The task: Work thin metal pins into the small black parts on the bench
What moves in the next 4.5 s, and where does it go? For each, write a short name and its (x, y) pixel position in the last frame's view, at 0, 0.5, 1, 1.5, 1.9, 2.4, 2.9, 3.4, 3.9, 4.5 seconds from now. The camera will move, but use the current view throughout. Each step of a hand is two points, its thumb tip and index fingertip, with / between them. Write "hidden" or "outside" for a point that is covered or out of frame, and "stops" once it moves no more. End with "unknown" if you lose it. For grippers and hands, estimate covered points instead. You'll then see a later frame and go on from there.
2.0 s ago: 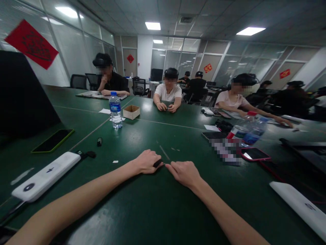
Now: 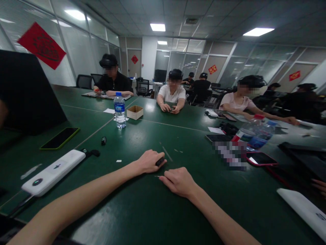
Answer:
small black oval plastic part: (160, 162) (156, 157) (145, 145) hidden hidden hidden hidden (108, 144) stops
small black plastic housing: (103, 141) (103, 141) (103, 141) hidden hidden hidden hidden hidden (151, 146) (161, 157)
thin metal pin tool: (158, 176) (158, 176) (159, 175) (158, 175) (158, 174) (159, 174) (160, 172) (159, 173) (170, 158) (167, 161)
left hand: (166, 161)/(162, 159) (155, 157)/(160, 155) (147, 144)/(145, 143) (114, 140)/(117, 139) (106, 144)/(109, 140) (104, 147)/(108, 142) (106, 147)/(107, 143) (102, 143)/(101, 140) (150, 146)/(153, 150) (161, 156)/(165, 156)
right hand: (161, 177)/(168, 180) (162, 176)/(168, 181) (163, 176)/(169, 181) (163, 176)/(169, 181) (163, 176)/(169, 181) (163, 176)/(169, 181) (163, 174)/(169, 179) (164, 175)/(169, 179) (174, 161)/(177, 168) (171, 164)/(176, 169)

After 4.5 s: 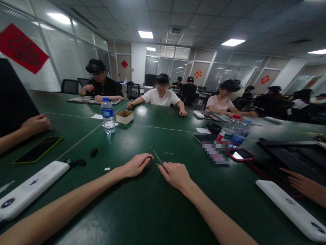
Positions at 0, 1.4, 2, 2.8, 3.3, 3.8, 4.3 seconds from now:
small black plastic housing: (149, 160) (148, 164) (149, 167) (149, 170) (151, 168) stops
thin metal pin tool: (156, 164) (158, 165) (157, 168) (147, 174) (151, 171) (153, 170) (154, 169)
left hand: (151, 159)/(155, 159) (153, 169)/(155, 163) (152, 171)/(156, 165) (150, 174)/(156, 170) (152, 173)/(156, 169) (151, 172)/(156, 168) (152, 170)/(156, 166)
right hand: (160, 166)/(166, 171) (160, 166)/(166, 171) (158, 168)/(165, 173) (151, 174)/(157, 176) (154, 172)/(158, 174) (154, 171)/(159, 173) (157, 171)/(155, 166)

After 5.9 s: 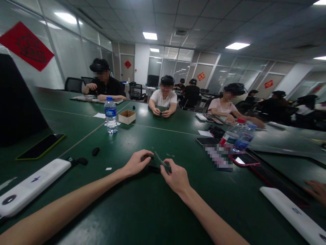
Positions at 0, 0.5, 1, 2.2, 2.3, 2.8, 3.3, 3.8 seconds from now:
small black plastic housing: (145, 159) (147, 161) (156, 166) (113, 135) (110, 135) (99, 136) stops
thin metal pin tool: (161, 161) (168, 157) stops
small black piece with metal tip: (167, 167) (175, 164) stops
left hand: (150, 158)/(153, 155) (153, 162)/(153, 159) (155, 169)/(158, 167) (114, 137)/(116, 136) (110, 136)/(111, 134) (100, 135)/(101, 135) stops
right hand: (162, 166)/(164, 163) (172, 161)/(172, 162) (171, 162)/(171, 164) stops

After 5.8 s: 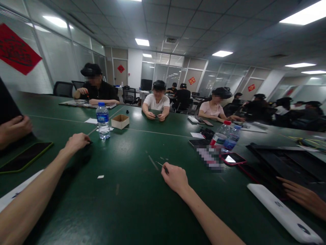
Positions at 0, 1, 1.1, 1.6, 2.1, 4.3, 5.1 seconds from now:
small black plastic housing: (90, 142) hidden hidden hidden (86, 144) (83, 147) (85, 139)

